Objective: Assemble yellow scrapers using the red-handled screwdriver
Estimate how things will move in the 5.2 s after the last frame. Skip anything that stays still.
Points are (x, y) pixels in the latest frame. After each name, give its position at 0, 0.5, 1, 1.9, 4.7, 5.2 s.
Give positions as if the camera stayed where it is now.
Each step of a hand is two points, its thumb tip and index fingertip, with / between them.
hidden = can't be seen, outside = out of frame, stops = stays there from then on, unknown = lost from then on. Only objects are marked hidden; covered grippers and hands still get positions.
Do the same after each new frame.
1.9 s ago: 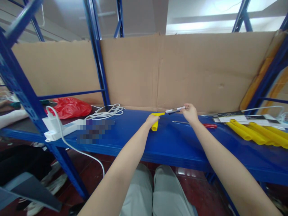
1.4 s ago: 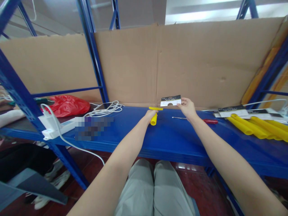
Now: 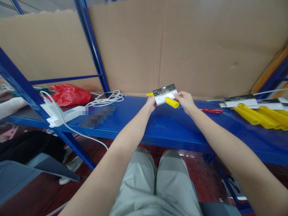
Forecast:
yellow plastic scraper: (168, 101) (172, 108) (173, 111) (177, 115) (234, 113) hidden
black and white card sleeve: (165, 94) (166, 94) (166, 96) (165, 103) (229, 102) hidden
left hand: (159, 93)/(163, 91) (158, 92)/(164, 93) (158, 95)/(160, 95) (162, 104)/(162, 101) (135, 101)/(138, 98) (134, 101)/(137, 99)
right hand: (172, 93)/(175, 96) (173, 94)/(176, 97) (173, 97)/(175, 98) (166, 106)/(168, 101) (231, 101)/(232, 99) (229, 106)/(228, 104)

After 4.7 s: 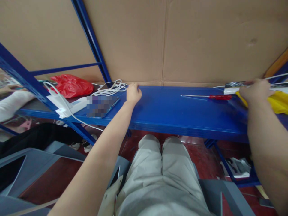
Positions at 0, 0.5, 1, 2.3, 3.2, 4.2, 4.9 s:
yellow plastic scraper: hidden hidden (257, 98) (174, 86) (169, 85) (166, 84) (157, 80)
left hand: (138, 90)/(142, 87) (137, 90)/(141, 88) (140, 89)/(144, 87) (173, 83)/(176, 81) (162, 73)/(167, 75) (155, 75)/(162, 75) (160, 75)/(165, 76)
right hand: (241, 87)/(242, 84) (238, 92)/(237, 90) (233, 98)/(238, 94) (174, 88)/(175, 80) (176, 79)/(176, 82) (174, 75)/(178, 80) (178, 79)/(180, 84)

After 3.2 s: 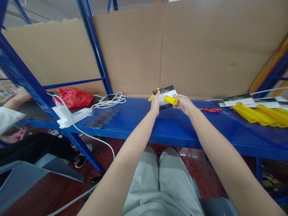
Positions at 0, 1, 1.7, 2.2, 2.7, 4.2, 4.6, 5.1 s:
yellow plastic scraper: (166, 98) (163, 97) (154, 93) (158, 102) (160, 103) (162, 109) stops
black and white card sleeve: (167, 96) (164, 93) (164, 98) (183, 90) (192, 100) (197, 101) stops
left hand: (158, 88)/(163, 89) (153, 89)/(159, 89) (157, 90)/(162, 91) (160, 98)/(156, 94) (163, 100)/(159, 95) (169, 100)/(167, 99) (167, 103)/(168, 102) (166, 104)/(166, 102)
right hand: (171, 94)/(171, 96) (168, 91)/(173, 94) (171, 94)/(174, 98) (189, 87)/(192, 87) (192, 100)/(199, 96) unknown

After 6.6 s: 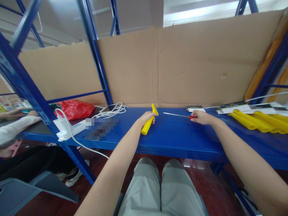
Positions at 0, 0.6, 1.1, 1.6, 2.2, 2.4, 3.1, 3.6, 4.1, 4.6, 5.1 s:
red-handled screwdriver: (189, 117) (182, 117) stops
right hand: (190, 119)/(191, 119) (185, 119)/(185, 118) (186, 118)/(185, 117) (185, 118)/(185, 117) (184, 117)/(184, 117) (184, 117)/(184, 116) (186, 116)/(185, 115) (186, 116)/(185, 115) (186, 116)/(185, 115) (187, 116)/(186, 117) (185, 117)/(186, 118)

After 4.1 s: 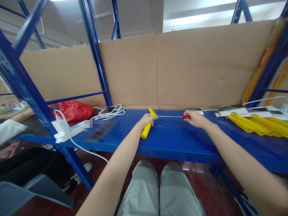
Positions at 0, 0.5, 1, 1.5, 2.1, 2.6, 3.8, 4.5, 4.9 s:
right hand: (185, 118)/(184, 117) (186, 118)/(185, 119) (184, 119)/(185, 120) (185, 120)/(186, 120) (184, 121)/(187, 123) (185, 121)/(186, 122) (186, 122)/(185, 123) (186, 121)/(186, 122) (187, 120)/(185, 119)

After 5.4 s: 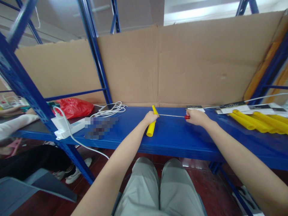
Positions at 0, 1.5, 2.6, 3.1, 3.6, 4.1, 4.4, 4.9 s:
red-handled screwdriver: (184, 117) (184, 118) (184, 118) (185, 118) (185, 119) (185, 119) (188, 120) (193, 123)
right hand: (188, 118)/(187, 118) (187, 121)/(187, 121) (186, 121)/(188, 121) (187, 121)/(188, 121) (185, 122)/(188, 122) (184, 122)/(187, 122) (187, 122)/(190, 122) (166, 116)/(165, 115)

